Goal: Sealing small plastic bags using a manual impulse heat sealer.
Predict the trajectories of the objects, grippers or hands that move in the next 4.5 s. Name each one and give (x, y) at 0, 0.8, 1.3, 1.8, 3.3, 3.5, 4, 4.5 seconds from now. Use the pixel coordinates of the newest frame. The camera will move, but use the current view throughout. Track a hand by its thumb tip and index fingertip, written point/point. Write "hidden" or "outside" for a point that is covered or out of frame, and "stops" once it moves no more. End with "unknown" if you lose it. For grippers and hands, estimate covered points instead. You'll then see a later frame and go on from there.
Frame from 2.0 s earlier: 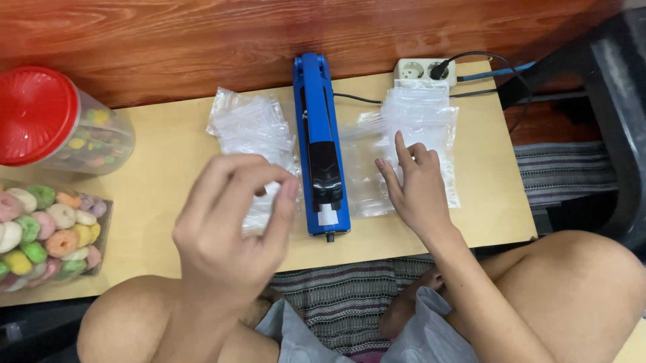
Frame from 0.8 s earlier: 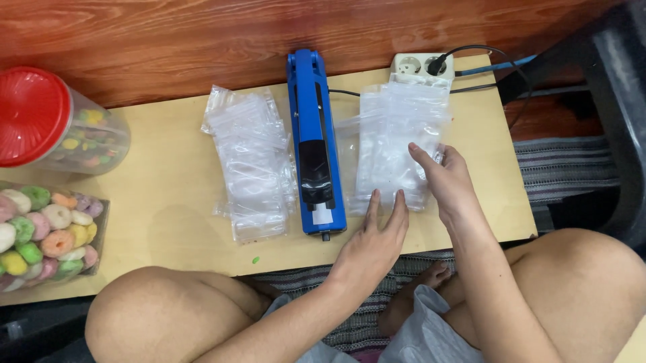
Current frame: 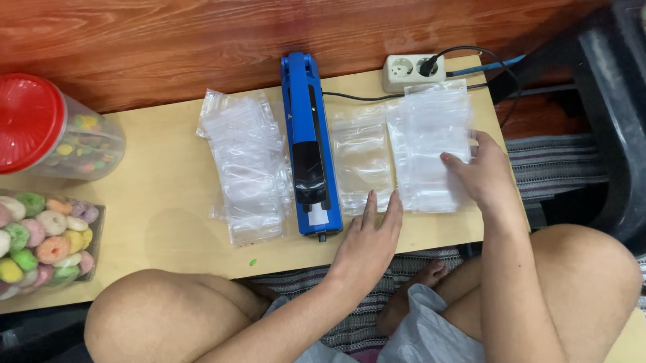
stack of clear zip bags: (435, 146) (420, 147) (424, 151) stops
clear zip bag: hidden hidden hidden (250, 166) (256, 282) (271, 295) (302, 275) (311, 290)
left hand: (378, 240)/(396, 206) (381, 249)/(403, 221) (354, 268)/(320, 274) (271, 204)/(226, 162) (234, 264)/(234, 276) (274, 274)/(274, 277) (299, 238)/(315, 229) (325, 250)/(335, 229)
right hand: (444, 155)/(469, 135) (416, 153)/(459, 125) (363, 191)/(371, 168) (344, 216)/(349, 203) (316, 261)/(310, 215) (324, 256)/(316, 225) (338, 242)/(341, 207) (350, 235)/(354, 238)

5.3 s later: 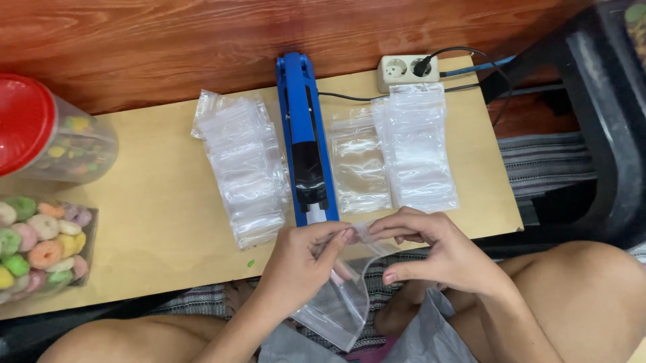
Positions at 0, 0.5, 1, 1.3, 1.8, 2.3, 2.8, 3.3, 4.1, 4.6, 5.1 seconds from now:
clear zip bag: (341, 284) (353, 286) (377, 241) (479, 147) (393, 158) (369, 169) (384, 185) (384, 192) (389, 201) (385, 194) (421, 203)
left hand: (351, 237)/(362, 235) (368, 244)/(379, 237) (387, 256)/(388, 208) (379, 256)/(406, 222) (397, 229)/(380, 192) (417, 207)/(414, 165) (430, 226)/(431, 202) (404, 208)/(420, 185) (416, 224)/(406, 165) (406, 202)/(412, 153) (410, 191)/(420, 151)
right hand: (382, 281)/(366, 233) (422, 306)/(378, 247) (456, 286)/(404, 230) (521, 207)/(487, 158) (412, 239)/(433, 186) (429, 244)/(406, 205) (391, 264)/(394, 189) (403, 291)/(408, 194) (423, 313)/(411, 211) (419, 298)/(397, 218) (517, 213)/(498, 258)

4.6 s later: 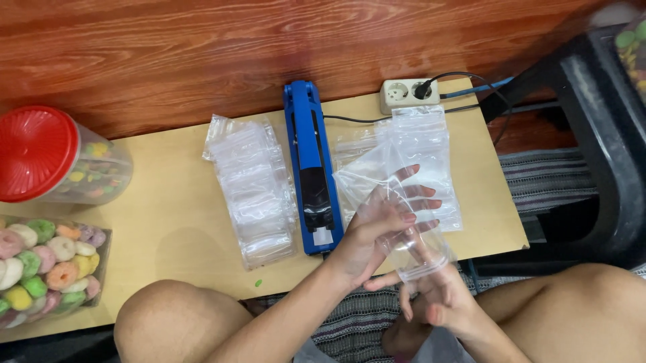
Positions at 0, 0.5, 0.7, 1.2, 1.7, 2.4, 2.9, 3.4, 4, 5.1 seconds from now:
clear zip bag: (394, 210) (429, 218) (437, 254) (398, 230) (382, 221) (356, 207) (352, 203) stops
left hand: (414, 218)/(418, 170) (418, 207)/(426, 168) (425, 227)/(439, 196) (367, 221)/(382, 217) (330, 276)/(300, 296) (314, 229)/(313, 188) (319, 226)/(317, 194) (320, 229)/(319, 200) (319, 236)/(322, 208) (320, 239)/(323, 217)
right hand: (430, 313)/(405, 233) (524, 227)/(507, 272) (518, 217)/(492, 203) (418, 216)/(414, 210) (402, 209)/(400, 208) (366, 198)/(366, 197) stops

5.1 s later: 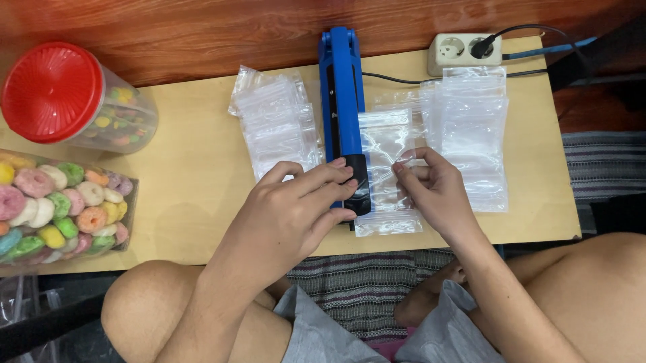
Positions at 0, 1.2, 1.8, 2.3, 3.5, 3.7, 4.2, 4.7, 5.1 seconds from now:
clear zip bag: (387, 172) (386, 172) (386, 172) (386, 172) (387, 169) (389, 170) (415, 168) (452, 170) (459, 164)
left hand: (350, 210)/(356, 186) (318, 213)/(355, 200) (323, 215)/(361, 194) (321, 217)/(362, 192) (312, 178)/(325, 138) (279, 160)/(282, 138) (265, 175)/(253, 209) (396, 303)/(376, 300) (441, 250)/(423, 296)
right hand: (396, 167)/(399, 165) (396, 167)/(396, 166) (398, 167)/(401, 168) (399, 165)/(399, 169) (403, 167)/(403, 171) (405, 168)/(403, 172) (437, 165)/(438, 169) (468, 173)/(466, 182) (479, 165)/(478, 170)

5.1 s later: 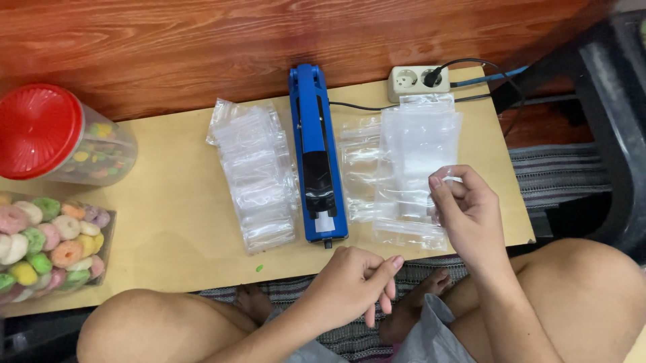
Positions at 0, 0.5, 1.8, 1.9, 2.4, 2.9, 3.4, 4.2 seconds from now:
clear zip bag: (416, 179) (410, 184) (412, 184) (411, 184) (403, 179) (399, 159) (413, 170) (426, 165)
left hand: (404, 259)/(391, 304) (410, 246)/(390, 247) (389, 231)/(393, 231) (389, 232)/(391, 232) (389, 225)/(392, 224) (392, 217)/(397, 202) (390, 213)/(397, 207) (418, 219)/(404, 234)
right hand: (433, 180)/(433, 184) (424, 186)/(423, 190) (418, 184)/(416, 195) (417, 185)/(415, 194) (420, 184)/(409, 190) (392, 238)/(399, 181) (406, 208)/(395, 195) (421, 188)/(434, 220)

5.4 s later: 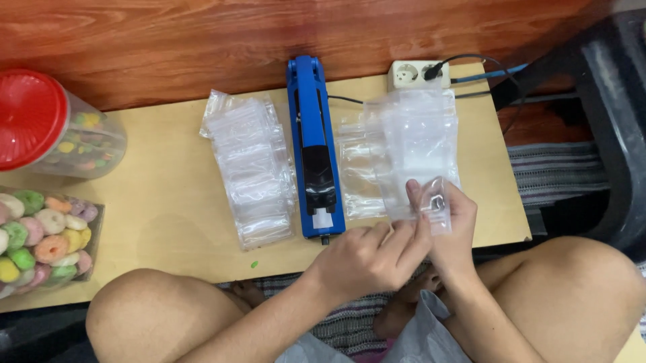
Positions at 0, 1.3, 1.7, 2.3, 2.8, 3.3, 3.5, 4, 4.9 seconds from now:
clear zip bag: (409, 166) (372, 149) (398, 154) (409, 157) (412, 157) (380, 160) (359, 148) (400, 174) (353, 186)
left hand: (410, 223)/(422, 218) (396, 204)/(404, 209) (411, 214)/(404, 230) (413, 231)/(410, 254) (422, 219)/(392, 178) (416, 198)/(409, 193) (392, 185)/(387, 157) (403, 226)/(416, 219) (295, 200)/(288, 165)
right hand: (409, 183)/(431, 217) (416, 229)/(399, 188) (405, 221)/(394, 179) (395, 228)/(389, 179) (382, 283)/(391, 178) (375, 287)/(374, 181) (441, 248)/(425, 271) (410, 207)/(404, 200) (357, 202)/(356, 202)

